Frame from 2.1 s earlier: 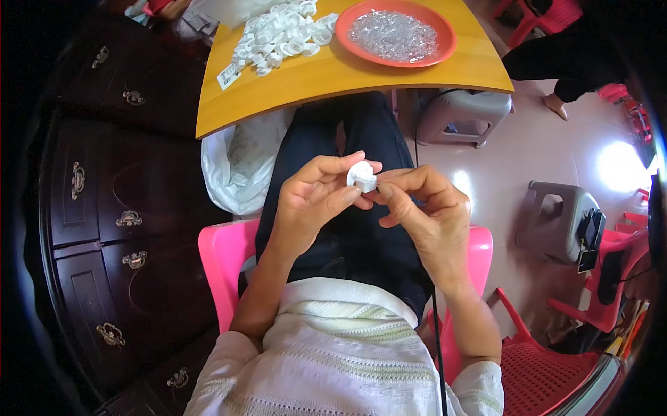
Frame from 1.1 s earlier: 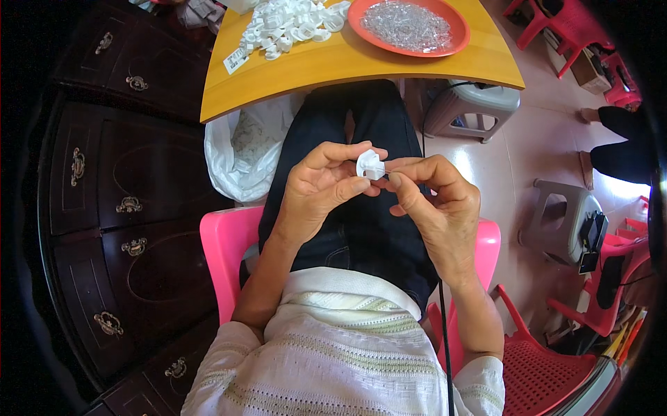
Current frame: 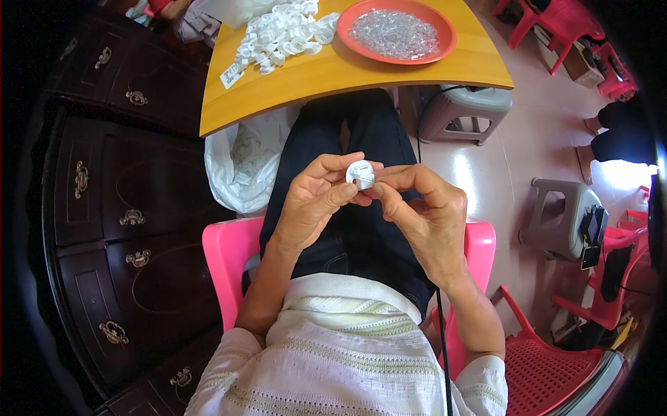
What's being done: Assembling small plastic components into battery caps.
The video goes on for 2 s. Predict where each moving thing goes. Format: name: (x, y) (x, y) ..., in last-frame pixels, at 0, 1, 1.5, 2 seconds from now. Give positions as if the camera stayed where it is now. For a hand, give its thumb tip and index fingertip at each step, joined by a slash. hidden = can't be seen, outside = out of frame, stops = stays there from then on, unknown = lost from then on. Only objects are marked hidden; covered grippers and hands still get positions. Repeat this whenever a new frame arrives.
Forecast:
white plastic battery cap: (360, 175) (359, 182) (365, 187) (386, 97)
left hand: (350, 184)/(358, 155) (354, 201)/(356, 161) (362, 207)/(365, 169) (382, 109)/(399, 81)
right hand: (382, 188)/(385, 186) (376, 188)/(374, 186) (380, 190)/(379, 190) (420, 152)/(425, 127)

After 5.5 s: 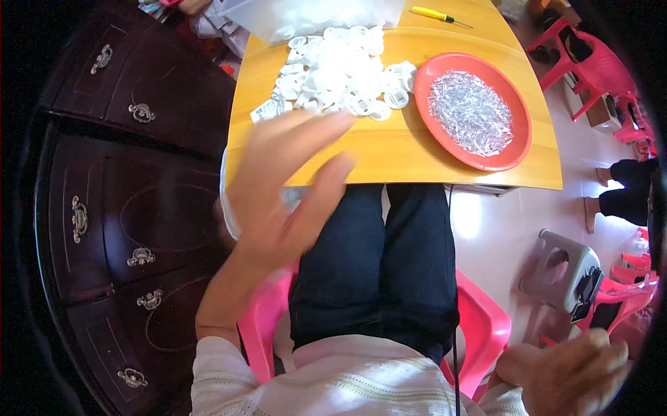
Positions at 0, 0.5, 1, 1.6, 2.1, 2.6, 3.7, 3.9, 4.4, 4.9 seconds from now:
white plastic battery cap: hidden hidden (348, 96) (408, 131) (435, 136) (414, 161) (381, 193) (392, 218) (407, 213) (423, 212)
small clear plastic pin: hidden hidden hidden hidden hidden (459, 174) (422, 207) (416, 220) (424, 220) (442, 220)
left hand: (300, 186)/(295, 139) (348, 118)/(353, 89) (348, 109)/(350, 81) (409, 147)/(406, 116) (432, 138)/(436, 119) (397, 156)/(419, 139) (360, 189)/(394, 178) (388, 231)/(391, 196) (405, 232)/(407, 193) (419, 230)/(423, 191)
right hand: (565, 402)/(601, 368) (475, 153)/(482, 141) (477, 129)/(476, 128) (485, 115)/(479, 110) (488, 139)/(489, 112) (463, 179)/(472, 138) (438, 207)/(429, 207) (431, 222)/(423, 224) (436, 223)/(432, 224) (454, 223)/(449, 224)

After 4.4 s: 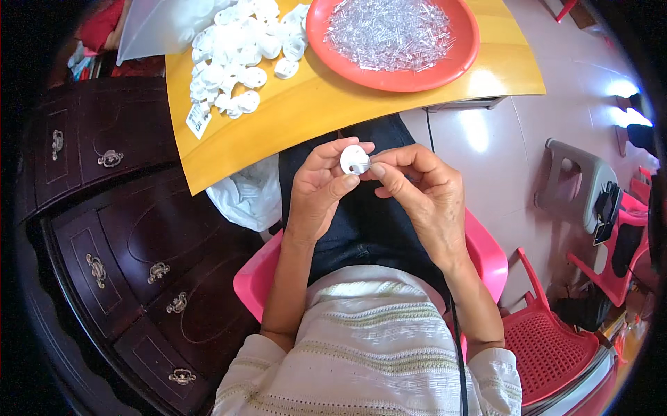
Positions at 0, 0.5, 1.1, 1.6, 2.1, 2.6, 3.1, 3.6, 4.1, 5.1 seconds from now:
white plastic battery cap: (354, 160) (368, 157) (379, 171) (372, 179) (366, 178) (367, 176) (375, 172) (375, 174) (385, 151) hidden
small clear plastic pin: (366, 166) (382, 163) (390, 179) (385, 188) (380, 181) (380, 177) (383, 178) (387, 176) hidden hidden
left hand: (355, 181)/(351, 139) (368, 176)/(363, 133) (375, 193)/(374, 148) (367, 200)/(365, 151) (363, 200)/(360, 152) (364, 200)/(362, 151) (375, 195)/(371, 148) (373, 198)/(369, 150) (383, 175)/(386, 135) (282, 60)/(268, 39)
right hand: (379, 168)/(378, 168) (397, 165)/(395, 165) (402, 179)/(397, 175) (400, 189)/(393, 187) (397, 184)/(390, 182) (395, 180)/(390, 174) (394, 181)/(390, 171) (400, 174)/(396, 173) (404, 160)/(402, 153) (408, 60)/(413, 55)

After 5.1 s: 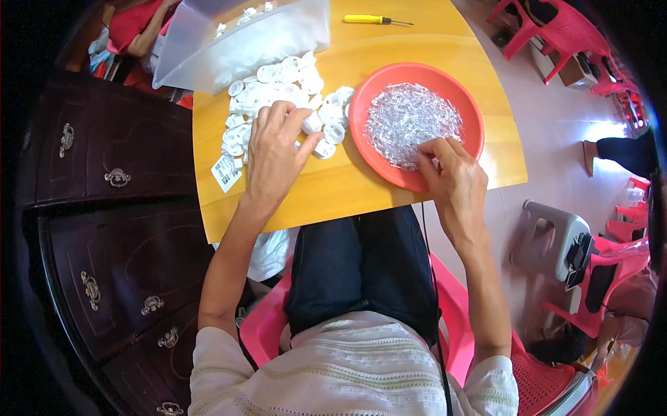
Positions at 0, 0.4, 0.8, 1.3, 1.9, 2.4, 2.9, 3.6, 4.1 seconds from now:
white plastic battery cap: (312, 123) (312, 125) (378, 181) (388, 201) (367, 233) (375, 245) (369, 231) stops
small clear plastic pin: hidden hidden hidden hidden (383, 229) (385, 240) stops
left hand: (317, 137)/(310, 115) (318, 139)/(310, 112) (383, 194)/(384, 164) (389, 212)/(384, 180) (370, 241)/(372, 220) (373, 247)/(376, 234) (360, 239)/(365, 205) (361, 240)/(362, 222) (362, 246)/(364, 219)
right hand: (425, 159)/(429, 154) (432, 158)/(434, 149) (430, 161)/(425, 152) (428, 156)/(428, 147) (397, 234)/(389, 223) (395, 245)/(392, 236) (394, 248)/(395, 241) stops

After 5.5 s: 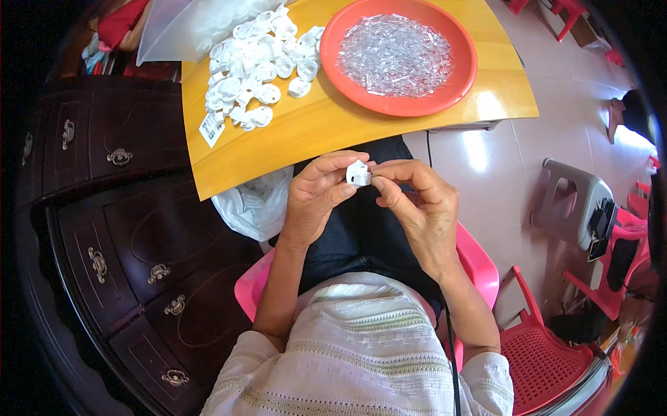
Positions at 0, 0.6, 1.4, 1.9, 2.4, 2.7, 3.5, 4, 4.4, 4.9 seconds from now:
white plastic battery cap: (359, 174) (359, 177) (365, 186) hidden hidden hidden hidden hidden hidden hidden
white plastic battery cap: hidden hidden hidden hidden hidden hidden (324, 95) (361, 137) (363, 149) (360, 169)
small clear plastic pin: hidden hidden hidden hidden hidden hidden hidden (386, 125) (390, 161) (370, 160)
left hand: (351, 190)/(353, 158) (351, 195)/(352, 163) (363, 206)/(360, 173) (345, 149)/(360, 129) (223, 7)/outside (279, 64)/(272, 41) (328, 112)/(321, 78) (364, 143)/(372, 118) (374, 169)/(382, 151) (353, 162)/(359, 153)
right hand: (380, 183)/(381, 176) (378, 180)/(378, 174) (382, 185)/(382, 184) (385, 177)/(385, 154) (421, 110)/(428, 97) (418, 69)/(416, 56) (411, 55)/(411, 50) (397, 139)/(401, 135) (400, 168)/(412, 167) (382, 166)/(382, 160)

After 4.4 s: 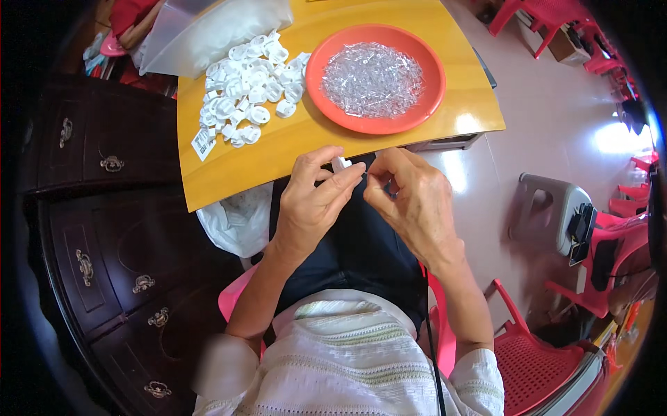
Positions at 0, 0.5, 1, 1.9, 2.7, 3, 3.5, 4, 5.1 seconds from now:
white plastic battery cap: (341, 164) (338, 182) (337, 193) (339, 196) (334, 192) (320, 183) (320, 179) (327, 183) (329, 186)
small clear plastic pin: (365, 174) (347, 174) hidden hidden (338, 181) (336, 179) (338, 181) (339, 183) (341, 189)
left hand: (351, 183)/(357, 165) (332, 177)/(337, 168) (327, 186)/(334, 175) (336, 194)/(341, 179) (322, 185)/(332, 177) (307, 183)/(316, 163) (324, 197)/(317, 160) (318, 197)/(318, 171) (323, 201)/(318, 170)
right hand: (373, 180)/(385, 179) (358, 179)/(358, 174) (346, 183)/(343, 177) (347, 181)/(343, 183) (344, 186)/(345, 183) (345, 183)/(346, 182) (349, 184)/(351, 185) (348, 182)/(347, 185) (350, 192)/(352, 187)

